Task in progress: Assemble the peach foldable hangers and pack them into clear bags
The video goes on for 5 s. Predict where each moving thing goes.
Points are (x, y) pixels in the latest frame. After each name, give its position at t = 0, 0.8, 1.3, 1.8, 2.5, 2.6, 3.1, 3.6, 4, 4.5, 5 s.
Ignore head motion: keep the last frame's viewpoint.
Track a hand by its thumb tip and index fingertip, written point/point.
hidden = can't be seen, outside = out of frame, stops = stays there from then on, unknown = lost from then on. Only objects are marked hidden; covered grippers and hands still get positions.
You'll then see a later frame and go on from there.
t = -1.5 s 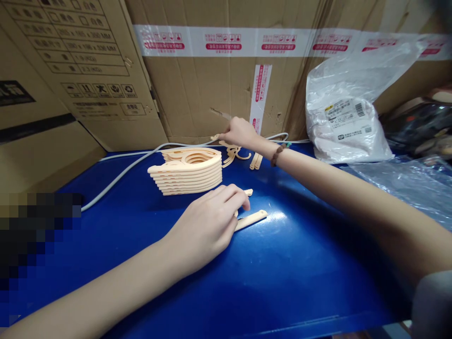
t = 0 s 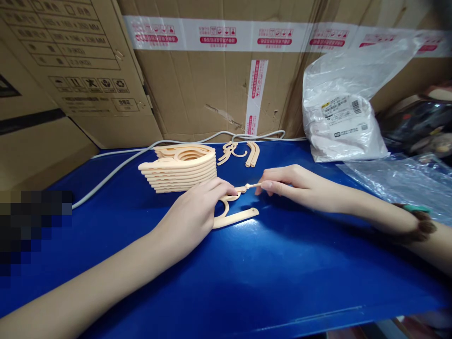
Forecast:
peach hanger end piece: (260, 185) (265, 192) (265, 196) (263, 198) (263, 202) (263, 202) (263, 205) (264, 207) (269, 209) (270, 211) (272, 212)
left hand: (217, 199)/(238, 198) (246, 217)/(236, 221) (243, 209)/(239, 212) (242, 210)/(245, 212) (242, 211)/(238, 218) (242, 210)/(239, 218) (245, 213)/(247, 217) (245, 214)/(246, 219) (246, 217)/(247, 221) (248, 220)/(246, 226) (249, 222)/(248, 225)
right hand: (263, 186)/(260, 199) (265, 191)/(266, 208) (262, 196)/(272, 212) (253, 205)/(266, 214) (254, 207)/(264, 208) (255, 207)/(263, 208) (256, 210)/(264, 211) (257, 212)/(265, 212) (258, 216)/(265, 217) (257, 219)/(271, 220) (256, 220)/(273, 220)

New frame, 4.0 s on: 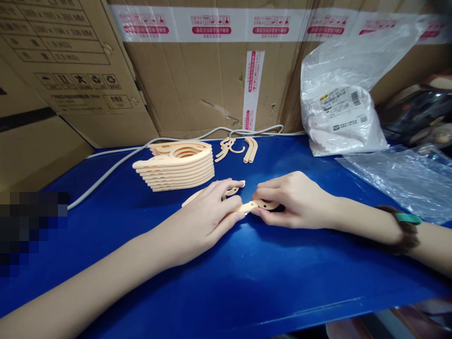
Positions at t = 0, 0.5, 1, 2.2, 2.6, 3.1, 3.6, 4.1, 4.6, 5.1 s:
peach foldable hanger: (225, 205) (227, 207) (228, 208) (231, 218) (231, 219) (227, 223) (232, 221) (234, 212) (238, 210) (242, 210)
peach hanger end piece: (267, 204) (269, 207) (270, 208) (269, 203) (265, 206) (257, 225) (262, 227) (259, 206) (258, 198) (253, 197)
left hand: (244, 214)/(245, 217) (246, 216)/(244, 222) (247, 218)/(247, 221) (240, 216)/(243, 194) (238, 206)/(243, 190) (239, 204)/(239, 187) (236, 201)/(239, 187) (238, 203)/(240, 186) (221, 199)/(242, 191) (224, 202)/(248, 197)
right hand: (256, 212)/(263, 213) (255, 216)/(269, 216) (255, 216)/(272, 215) (279, 222)/(271, 225) (283, 221)/(275, 230) (254, 268)/(266, 231) (269, 243)/(252, 235) (262, 220)/(254, 206) (265, 207)/(257, 197) (263, 201)/(258, 190)

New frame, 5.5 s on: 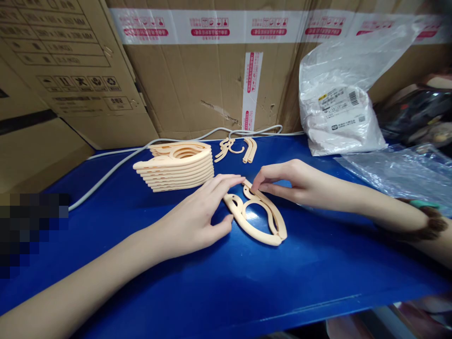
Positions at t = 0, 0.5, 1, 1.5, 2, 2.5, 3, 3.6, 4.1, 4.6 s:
peach foldable hanger: (255, 214) (250, 209) (235, 176) (174, 144) (176, 150) (177, 149) (176, 148) stops
peach hanger end piece: (254, 197) (238, 201) (218, 164) (158, 139) (159, 144) (160, 143) (160, 143) (160, 142) hidden hidden
left hand: (230, 214)/(248, 182) (245, 235)/(241, 173) (226, 196)/(229, 139) (161, 154)/(161, 119) (166, 156)/(168, 124) (169, 158)/(170, 124) (170, 156)/(169, 124) (170, 158)/(170, 124) (191, 167)/(175, 98) (235, 219)/(236, 187)
right hand: (261, 189)/(254, 194) (259, 189)/(257, 191) (267, 151)/(275, 192) (258, 205)/(249, 195) (258, 204)/(247, 195) (259, 205)/(247, 195) (259, 205)/(248, 194) (258, 205)/(248, 194) (259, 205)/(249, 194) (263, 190)/(255, 187)

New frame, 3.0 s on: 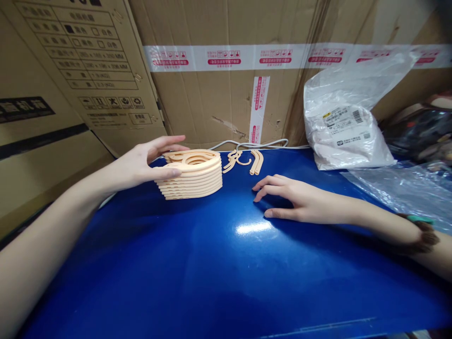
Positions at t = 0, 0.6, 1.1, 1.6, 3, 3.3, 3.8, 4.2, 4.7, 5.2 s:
peach hanger hook: (243, 161) (243, 161) (243, 161) (243, 161) (247, 175) (241, 205) (246, 207) (248, 208) (258, 203) (260, 195)
peach curved hanger arm: (255, 161) (255, 161) (255, 161) (255, 161) (261, 170) (257, 226) (261, 228) (266, 226) stops
peach curved hanger arm: (260, 162) (260, 162) (260, 162) (260, 162) (267, 171) (268, 223) (269, 231) (274, 232) stops
peach hanger end piece: (232, 162) (232, 162) (232, 162) (232, 162) (240, 172) (242, 231) (249, 235) (249, 230) (246, 211) (244, 208)
peach hanger end piece: (228, 164) (228, 164) (228, 164) (228, 164) (236, 170) (237, 236) (239, 244) (245, 238) (237, 224) (236, 212)
left hand: (186, 168)/(186, 139) (187, 169)/(187, 139) (207, 179)/(196, 120) (243, 229)/(244, 198) (244, 226)/(245, 207) (242, 219)/(239, 218) (243, 223)/(241, 214) (246, 228)/(249, 218) (250, 231)/(251, 221) (246, 231)/(247, 214)
right hand: (266, 216)/(256, 206) (266, 217)/(255, 206) (266, 217)/(256, 205) (270, 202)/(262, 199) (247, 203)/(240, 174) (258, 236)/(239, 200) (263, 211)/(253, 202) (271, 196)/(265, 203) (266, 192)/(251, 184) (270, 189)/(270, 190)

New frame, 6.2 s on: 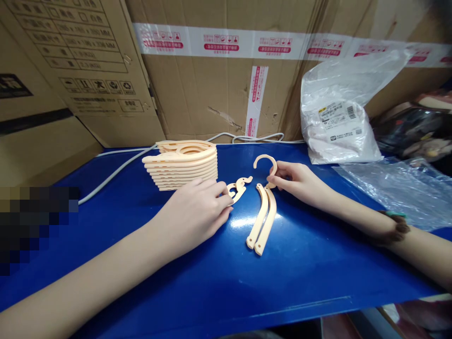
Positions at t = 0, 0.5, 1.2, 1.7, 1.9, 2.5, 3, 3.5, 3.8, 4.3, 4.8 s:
peach hanger hook: (268, 164) (271, 160) (262, 173) (262, 173) (263, 173) (263, 172) (263, 173) (264, 173) (269, 173) (270, 175) (270, 179)
peach curved hanger arm: (260, 216) (260, 216) (231, 231) (232, 210) (232, 210) (232, 211) (211, 211) (213, 201) (215, 199) (218, 199) (221, 200)
peach hanger end piece: (238, 190) (240, 182) stops
left hand: (230, 206)/(229, 207) (239, 208)/(240, 188) (254, 225)/(251, 221) (248, 222)/(237, 219) (241, 214)/(236, 207) (236, 215)/(243, 207) (234, 211)/(243, 202) (244, 210)/(245, 204) (243, 207)/(247, 197) (244, 209)/(254, 195) (246, 210)/(259, 197)
right hand: (267, 179)/(271, 182) (267, 174)/(269, 177) (260, 189)/(266, 194) (259, 189)/(263, 194) (259, 188)/(260, 193) (260, 188)/(257, 191) (261, 188)/(260, 184) (262, 188)/(260, 184) (263, 187)/(268, 180) (264, 191)/(255, 175) (265, 195)/(248, 169)

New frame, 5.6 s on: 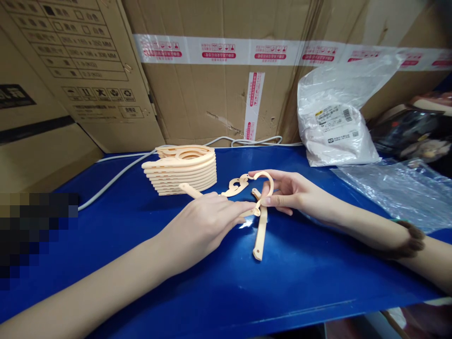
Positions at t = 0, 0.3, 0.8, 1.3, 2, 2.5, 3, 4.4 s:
peach hanger hook: (266, 186) (267, 183) (246, 173) (240, 175) (239, 174) (240, 175) (242, 179) (242, 179)
peach curved hanger arm: (217, 204) (213, 204) (202, 218) (213, 224) (213, 225) (212, 226) (214, 229) (218, 229)
peach curved hanger arm: (262, 225) (262, 225) (262, 225) (272, 208) (269, 211) (272, 208) (266, 219) (267, 224)
left hand: (243, 217)/(256, 209) (242, 213)/(252, 204) (236, 208)/(240, 198) (244, 203)/(239, 208) (247, 202)/(240, 200) (247, 199)/(243, 198) (249, 202)/(246, 200) (248, 208)/(249, 220)
right hand: (258, 202)/(245, 177) (257, 200)/(247, 176) (258, 205)/(260, 192) (258, 204)/(257, 202) (267, 209)/(271, 217) (259, 203)/(256, 208) (258, 220)/(253, 219) (256, 222)/(265, 229)

